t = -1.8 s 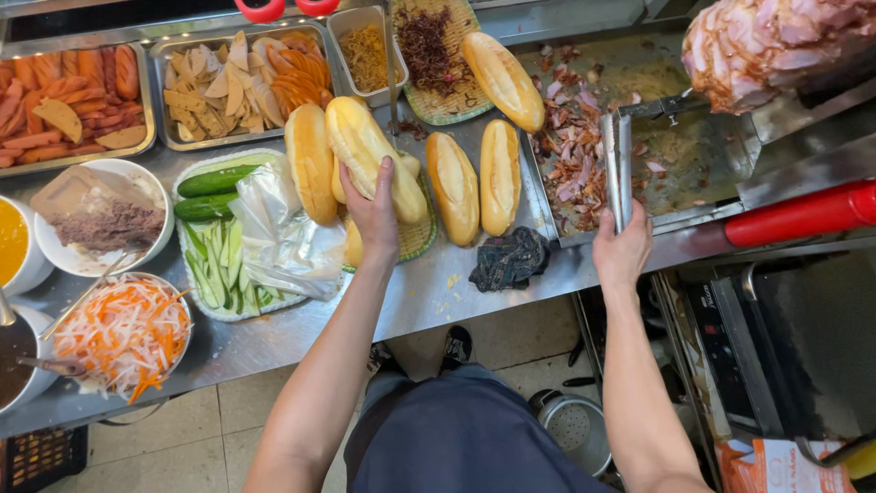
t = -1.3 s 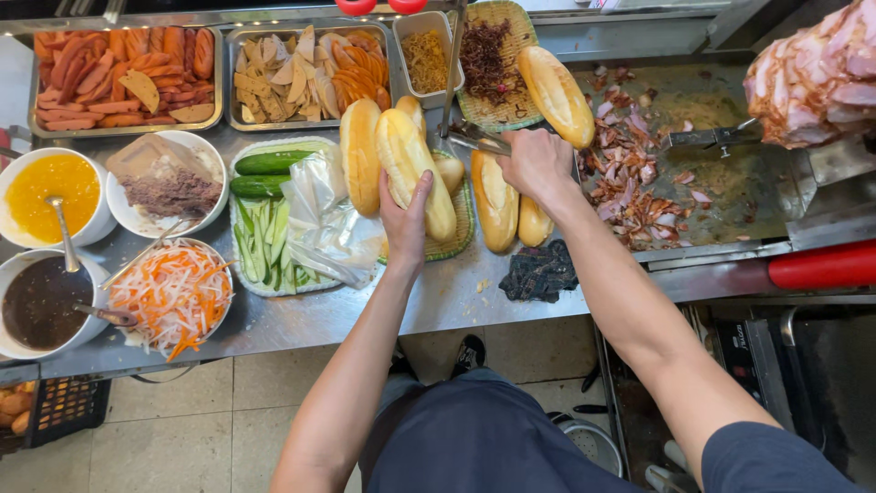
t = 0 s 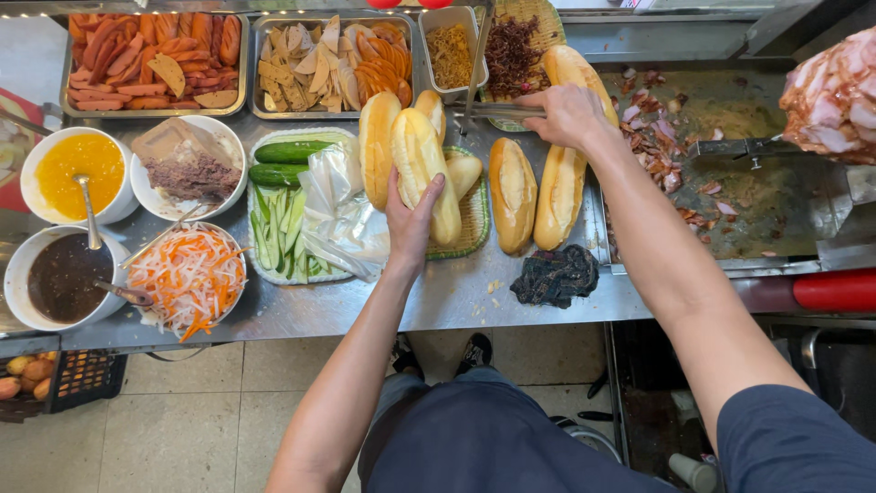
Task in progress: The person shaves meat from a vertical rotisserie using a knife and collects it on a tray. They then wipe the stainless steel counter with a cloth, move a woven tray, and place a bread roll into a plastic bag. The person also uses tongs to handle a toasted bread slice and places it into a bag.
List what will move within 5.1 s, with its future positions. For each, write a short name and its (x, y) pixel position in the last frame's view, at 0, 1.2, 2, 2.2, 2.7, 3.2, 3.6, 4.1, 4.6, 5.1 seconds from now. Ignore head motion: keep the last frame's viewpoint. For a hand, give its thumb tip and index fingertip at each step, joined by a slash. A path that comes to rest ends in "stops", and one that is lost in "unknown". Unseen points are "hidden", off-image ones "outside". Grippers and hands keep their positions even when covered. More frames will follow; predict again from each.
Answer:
metal tongs: (500, 111) (637, 171) (636, 199) stops
dark cleaning cloth: (554, 275) (554, 275) (554, 275) (554, 275) (554, 275) (554, 275) (554, 275) (554, 275) (525, 286) (604, 193)
clear plastic bags: (342, 212) (342, 212) (342, 212) (342, 212) (342, 212) (342, 212) (342, 212) (359, 211) (335, 202) (309, 183)
pale long bread roll: (426, 175) (475, 204) (448, 200) (387, 179) (278, 80) (280, 101) stops
golden bread roll: (512, 194) (512, 194) (486, 191) (420, 171) (312, 67) (314, 84) stops
golden bread roll: (560, 194) (560, 194) (486, 173) (422, 153) (353, 73) stops
golden split bread roll: (579, 79) (579, 79) (579, 79) (579, 79) (579, 79) (573, 89) (539, 168) (388, 67) (390, 77) (390, 77)
pale bread roll: (461, 171) (454, 172) (424, 193) (354, 172) (240, 68) (251, 102) stops
left hand: (440, 180)/(402, 159) (485, 225)/(450, 197) (440, 228)/(446, 206) (372, 209)/(381, 179) (272, 59)/(257, 56) (403, 171)/(379, 126) (394, 184)/(394, 156) (349, 209)/(353, 178) (378, 259)/(381, 247) (264, 198)/(265, 188)
right hand: (526, 124)/(518, 101) (603, 198)/(620, 185) (508, 193)/(488, 187) (448, 175)/(430, 161) (324, 38)/(344, 40) (575, 127)/(629, 80) (564, 196)/(553, 199) (402, 106)/(400, 106) (533, 310)/(527, 255) (609, 185)/(623, 165)

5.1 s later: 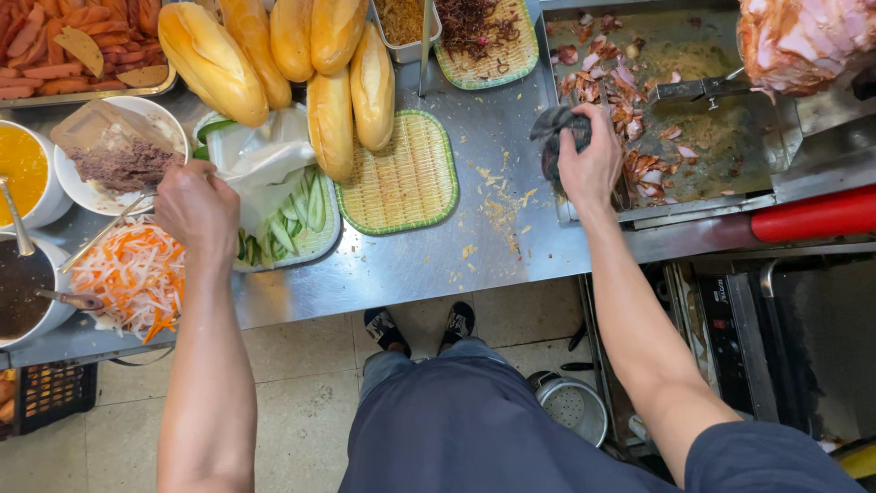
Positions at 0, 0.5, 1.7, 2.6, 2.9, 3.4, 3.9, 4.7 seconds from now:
dark cleaning cloth: (560, 140) (503, 109) (550, 173) (497, 185) (497, 196) stops
green-rimmed woven tray: (397, 173) (397, 173) (397, 201) (375, 196) (365, 224) (324, 269) outside outside
red lighter: hidden hidden hidden (449, 190) (450, 181) (447, 144) (260, 279) hidden
small metal drawer: (141, 356) (141, 356) (141, 356) (141, 356) (141, 356) (141, 356) (132, 355) (118, 353)
left hand: (211, 174)/(212, 163) (355, 227)/(353, 230) (359, 237)/(361, 227) (337, 240)/(343, 234) (325, 268)/(330, 259) (280, 324)/(289, 309) outside outside
right hand: (565, 131)/(577, 110) (502, 119)/(504, 89) (551, 199)/(560, 171) (502, 208)/(501, 178) (461, 189)/(466, 174) (436, 159)/(447, 161) (265, 308)/(265, 294) (126, 402)/(137, 386)

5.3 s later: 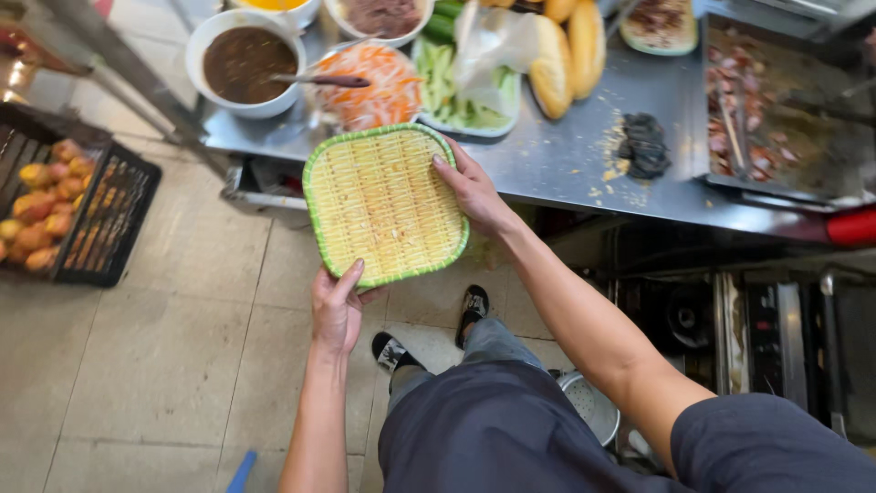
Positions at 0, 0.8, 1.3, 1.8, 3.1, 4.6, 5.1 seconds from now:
dark cleaning cloth: (643, 145) (687, 111) (676, 111) (686, 91) (637, 60) (616, 51) (614, 23)
green-rimmed woven tray: (386, 205) (585, 158) (588, 150) (577, 156) (519, 146) (505, 134) (535, 135)
golden bread roll: (586, 48) (586, 48) (586, 48) (586, 48) outside outside outside
left hand: (353, 263)/(355, 243) (547, 161)/(556, 155) (553, 151)/(560, 146) (543, 157)/(551, 153) (475, 158)/(484, 148) (465, 148)/(476, 138) (499, 143)/(509, 135)
right hand: (435, 158)/(423, 136) (707, 116)/(717, 91) (670, 116)/(696, 103) (682, 99)/(707, 79) outside (609, 77)/(614, 47) (606, 45)/(616, 22)

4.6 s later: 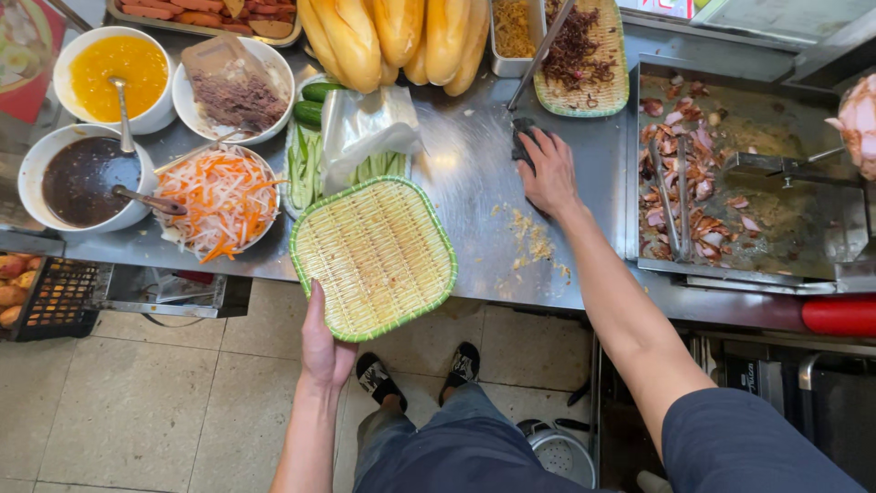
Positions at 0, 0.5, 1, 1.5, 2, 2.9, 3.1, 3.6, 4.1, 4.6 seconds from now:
dark cleaning cloth: (526, 140) (533, 101) (502, 107) (486, 107) (471, 107) (596, 212) (636, 255) (533, 212) (620, 236) (689, 260)
green-rimmed woven tray: (372, 257) (407, 258) (414, 250) (399, 251) (385, 277) (407, 298) (437, 302) (419, 353) (495, 342) (540, 332)
left hand: (315, 284)/(344, 260) (353, 277)/(380, 256) (356, 274)/(382, 251) (354, 215)/(375, 208) (327, 310)/(354, 284) (357, 324)/(379, 300) (385, 317)/(409, 299) (373, 370)/(394, 357) (451, 347)/(466, 343) (497, 329)/(509, 329)
right hand: (521, 165)/(523, 135) (526, 124)/(537, 99) (506, 111)/(510, 85) (475, 117)/(484, 84) (478, 123)/(468, 94) (603, 220)/(596, 185) (646, 263)/(650, 230) (530, 239)/(537, 209) (627, 239)/(635, 219) (700, 265)/(715, 248)

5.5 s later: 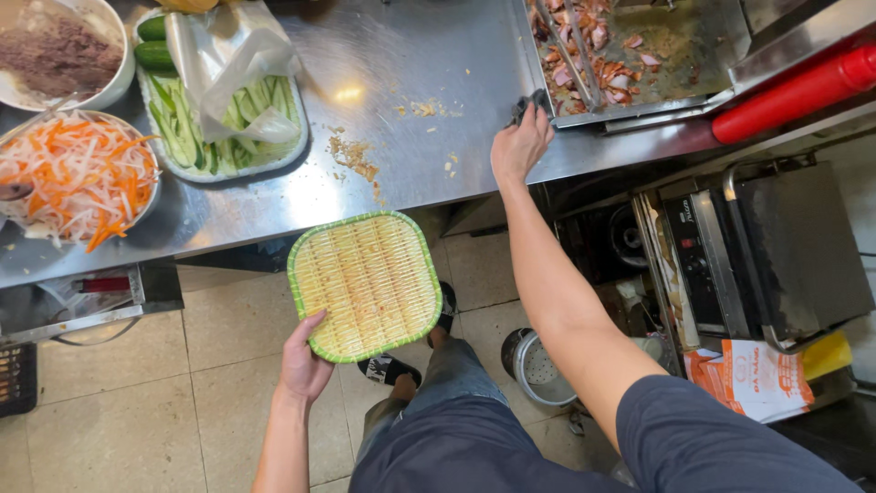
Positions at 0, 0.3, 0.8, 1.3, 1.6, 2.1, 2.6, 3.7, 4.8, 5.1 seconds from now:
dark cleaning cloth: (530, 111) (425, 108) (416, 40) (394, 187) (389, 176) (309, 80) (322, 233) (257, 203) (140, 266) (121, 309)
green-rimmed woven tray: (364, 286) (359, 299) (385, 267) (399, 249) (382, 251) (351, 256) (342, 262) (261, 284) (188, 316) (195, 326)
left hand: (319, 311)/(338, 297) (320, 328)/(337, 312) (355, 299)/(368, 284) (358, 265)/(375, 255) (339, 268)/(358, 256) (309, 282)/(325, 268) (301, 281)/(318, 263) (216, 314)/(238, 294) (146, 357)/(169, 333) (150, 361)/(169, 333)
right hand: (517, 126)/(531, 102) (442, 128)/(430, 94) (434, 55)/(413, 29) (407, 181)/(379, 184) (419, 176)/(388, 157) (338, 85)/(302, 72) (351, 224)/(311, 227) (276, 212)/(252, 181) (181, 262)/(127, 253) (171, 299)/(114, 305)

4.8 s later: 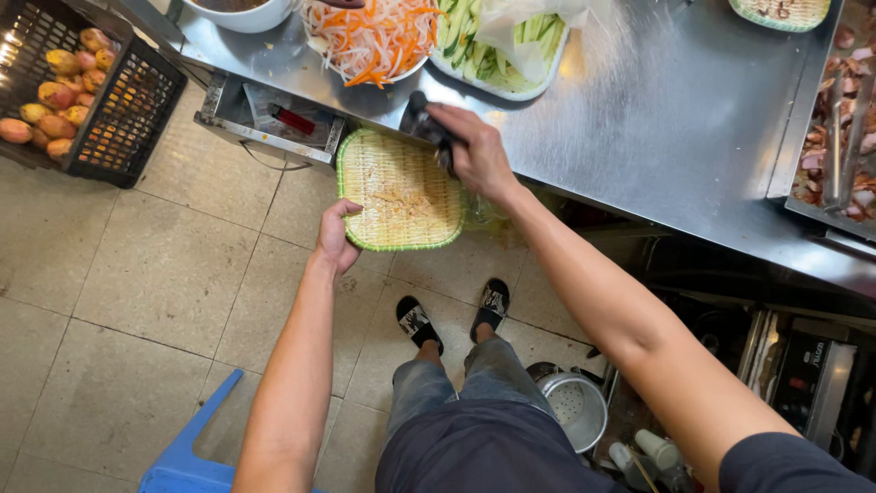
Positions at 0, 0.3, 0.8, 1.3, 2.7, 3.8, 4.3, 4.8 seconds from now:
dark cleaning cloth: (427, 126) (388, 153) (709, 166) (782, 119) outside (591, 150) (553, 162) (799, 127)
green-rimmed woven tray: (401, 189) (401, 200) (500, 216) (531, 229) (508, 221) (508, 217) (492, 226) (634, 147)
left hand: (358, 203)/(376, 194) (360, 208)/(377, 194) (461, 218)/(476, 210) (495, 222)/(506, 218) (470, 224)/(481, 218) (469, 229)/(480, 220) (453, 241)/(462, 229) (576, 123)/(593, 128)
right hand: (455, 140)/(429, 110) (424, 166)/(388, 146) (731, 167)/(745, 132) (750, 123)/(797, 114) (613, 11)/outside (614, 158)/(598, 132) (576, 174)/(560, 154) (825, 118)/(806, 87)

